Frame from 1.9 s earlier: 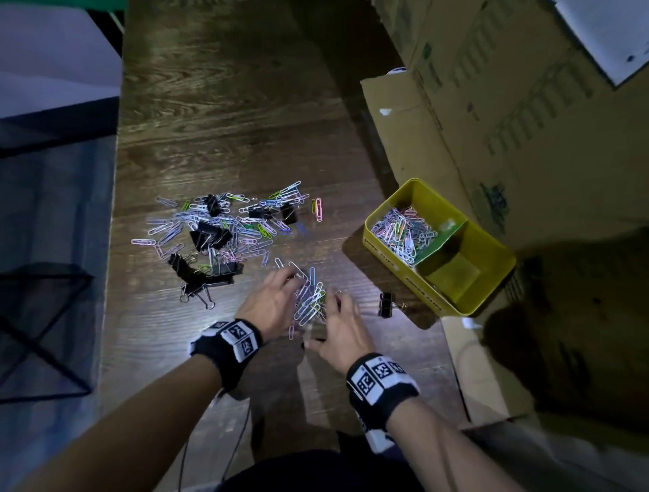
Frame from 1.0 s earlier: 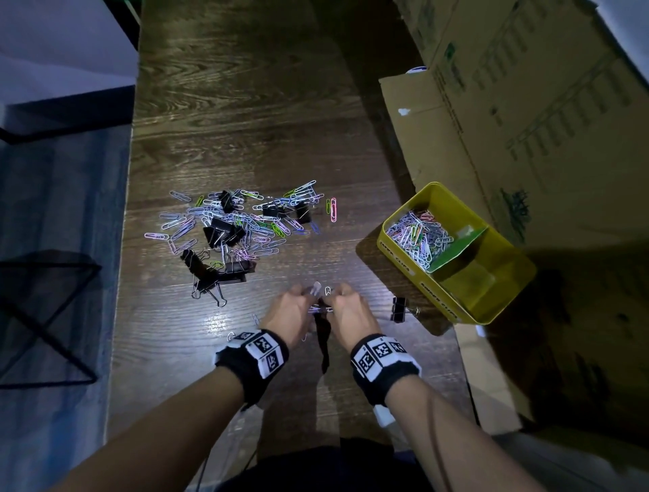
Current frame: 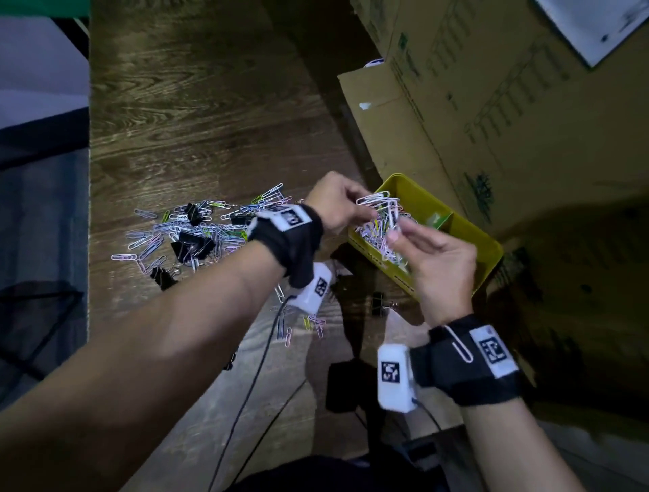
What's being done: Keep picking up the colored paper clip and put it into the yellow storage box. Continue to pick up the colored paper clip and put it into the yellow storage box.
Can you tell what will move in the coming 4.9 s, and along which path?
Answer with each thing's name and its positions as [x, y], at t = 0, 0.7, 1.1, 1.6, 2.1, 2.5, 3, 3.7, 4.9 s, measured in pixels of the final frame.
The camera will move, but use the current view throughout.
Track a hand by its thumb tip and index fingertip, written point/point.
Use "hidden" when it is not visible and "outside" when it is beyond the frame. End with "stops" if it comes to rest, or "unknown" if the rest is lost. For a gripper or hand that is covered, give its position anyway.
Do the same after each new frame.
small bunch of colored paper clips: [299, 323] [299, 323] [299, 323] [293, 308] [289, 315] [288, 322] [291, 325] [298, 309] [300, 329]
left hand: [375, 218]/[376, 206] [256, 314]/[259, 310] [210, 361]/[208, 361] [263, 307]/[276, 287] [293, 338]/[285, 298] [281, 332]/[287, 322] [278, 327]/[283, 312] [262, 313]/[265, 299] [284, 341]/[287, 331]
right hand: [387, 237]/[398, 217] [357, 205]/[363, 200] [303, 305]/[310, 306] [302, 325]/[313, 276] [288, 347]/[301, 289] [303, 323]/[294, 312] [308, 333]/[305, 327] [310, 312]/[307, 306] [308, 328]/[315, 328]

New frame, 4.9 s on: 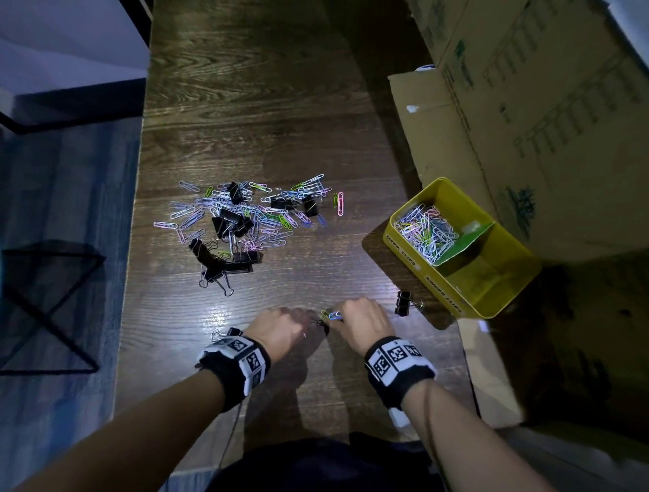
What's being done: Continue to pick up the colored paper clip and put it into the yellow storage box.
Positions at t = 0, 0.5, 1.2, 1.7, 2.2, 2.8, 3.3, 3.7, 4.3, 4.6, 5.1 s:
small bunch of colored paper clips: [329, 317] [384, 258] hidden hidden hidden hidden hidden hidden hidden hidden hidden
large bunch of colored paper clips: [293, 203] [293, 203] [293, 203] [293, 203] [293, 203] [293, 203] [292, 204] [289, 214] [304, 219] [312, 222] [307, 227]
black binder clip: [281, 203] [281, 203] [284, 201] [285, 199] [304, 268] [302, 301] stops
black binder clip: [309, 206] [309, 206] [309, 204] [309, 202] [316, 204] [336, 280] stops
left hand: [310, 326]/[312, 317] [345, 249]/[345, 257] [379, 195]/[394, 192] [282, 201]/[281, 195] [294, 272]/[301, 265] [236, 264]/[232, 270] [281, 235]/[284, 228] [260, 216]/[259, 200] [271, 209]/[274, 170] [296, 231]/[298, 205] [297, 239]/[298, 213]
right hand: [335, 317]/[341, 318] [380, 259]/[377, 275] [429, 207]/[436, 216] [316, 186]/[320, 177] [322, 195]/[316, 196] [319, 254]/[322, 247] [301, 239]/[307, 183] [297, 250]/[295, 199] [307, 246]/[331, 186] [305, 249]/[327, 196] [314, 242]/[315, 217]

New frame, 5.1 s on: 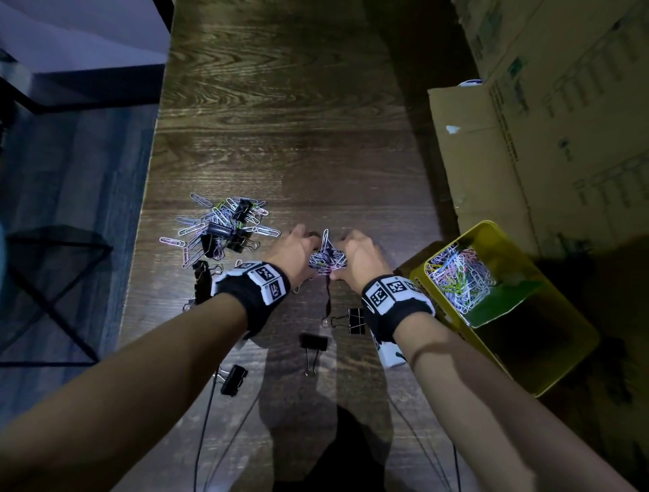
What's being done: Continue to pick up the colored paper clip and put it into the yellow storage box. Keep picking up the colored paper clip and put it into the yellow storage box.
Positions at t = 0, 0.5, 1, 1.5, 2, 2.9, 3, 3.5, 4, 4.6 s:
large bunch of colored paper clips: [327, 257] [327, 247] [421, 214] [511, 269] [476, 270] hidden hidden hidden hidden hidden
left hand: [315, 270]/[318, 240] [306, 250]/[306, 237] [391, 228]/[397, 213] [484, 289]/[481, 264] [389, 244]/[422, 229] [294, 296]/[312, 247] [308, 292]/[314, 250] [304, 279]/[315, 259] [305, 277]/[313, 261] [300, 266]/[301, 261]
right hand: [333, 275]/[336, 245] [341, 255]/[345, 241] [437, 244]/[456, 219] [513, 273]/[527, 259] [467, 273]/[475, 247] [306, 301]/[344, 251] [308, 298]/[334, 255] [330, 283]/[332, 273] [333, 282]/[330, 271] [333, 278]/[338, 275]

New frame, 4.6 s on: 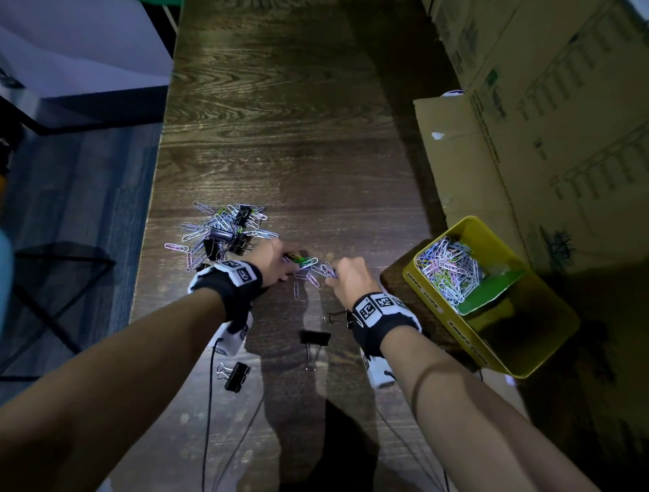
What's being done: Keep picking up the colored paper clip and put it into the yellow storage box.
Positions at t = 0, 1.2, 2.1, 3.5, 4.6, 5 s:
bunch of green and pastel paper clips: [312, 267] [485, 249] hidden hidden hidden hidden
few colored paper clips: [299, 289] hidden [316, 274] [307, 279] [474, 257] hidden
left hand: [298, 266]/[299, 261] [449, 254]/[459, 246] [300, 291]/[310, 264] [291, 290]/[297, 278] [469, 250]/[466, 249] [323, 294]/[323, 299]
right hand: [329, 276]/[334, 274] [480, 249]/[493, 242] [319, 286]/[330, 272] [332, 288]/[324, 283] [477, 258]/[494, 241] [463, 268]/[463, 255]

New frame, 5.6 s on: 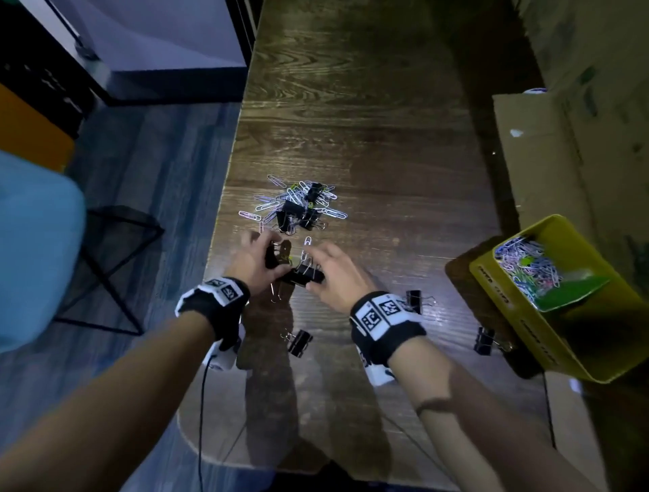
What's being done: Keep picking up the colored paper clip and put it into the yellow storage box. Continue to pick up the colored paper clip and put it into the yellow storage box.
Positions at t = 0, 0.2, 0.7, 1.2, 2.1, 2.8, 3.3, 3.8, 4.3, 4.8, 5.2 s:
bunch of colored paper clips: [294, 201] [294, 201] [294, 201] [294, 189] [294, 198] [301, 202] [301, 202] [297, 223] [290, 230] [301, 236] [299, 232]
cluster of black binder clips: [291, 271] [285, 277] [299, 306] stops
pair of black binder clips: [288, 214] [288, 214] [288, 214] [289, 216] [278, 218] [281, 157] [285, 151] stops
pair of black binder clips: [311, 205] [311, 205] [311, 205] [309, 205] [312, 205] [354, 179] [377, 186] [400, 192] stops
left hand: [289, 268]/[278, 243] [279, 275]/[266, 260] [297, 314]/[281, 295] [290, 235]/[297, 203] [287, 237]/[280, 214] [282, 168]/[281, 155] [269, 192]/[278, 181] [276, 230]/[290, 204] [269, 207]/[272, 184] [300, 244]/[295, 201] [295, 239]/[294, 225]
right hand: [308, 284]/[303, 244] [301, 282]/[298, 264] [305, 244]/[317, 217] [299, 240]/[306, 202] [301, 230]/[304, 205] [339, 188]/[356, 168] [365, 196]/[385, 169] [304, 246]/[312, 208] [296, 262]/[315, 204] [295, 261]/[321, 223] [304, 244]/[310, 228]

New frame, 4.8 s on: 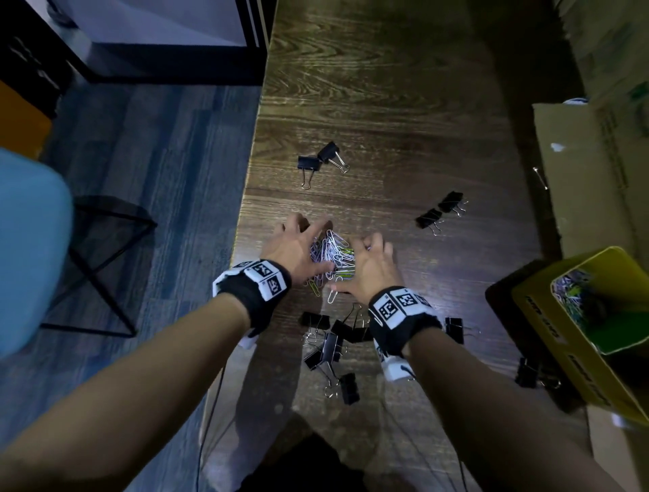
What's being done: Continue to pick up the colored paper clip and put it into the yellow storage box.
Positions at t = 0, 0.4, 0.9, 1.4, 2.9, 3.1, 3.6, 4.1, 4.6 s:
bunch of colored paper clips: [334, 257] [330, 252] [348, 231] [618, 244] hidden hidden hidden hidden hidden
small bunch of colored paper clips: hidden hidden [323, 271] hidden [314, 273] [316, 274] [318, 277] [317, 276] [306, 266]
left hand: [333, 266]/[326, 216] [327, 259]/[324, 243] [320, 230]/[319, 220] [562, 238]/[572, 225] [286, 294]/[321, 244] [292, 288]/[314, 248] [305, 272]/[320, 256] [303, 271]/[311, 261] [299, 266]/[296, 267]
right hand: [327, 285]/[353, 241] [336, 265]/[341, 246] [358, 246]/[367, 230] [612, 264]/outside [315, 303]/[331, 249] [311, 297]/[324, 261] [338, 286]/[325, 279] [341, 282]/[327, 267] [341, 284]/[327, 269]

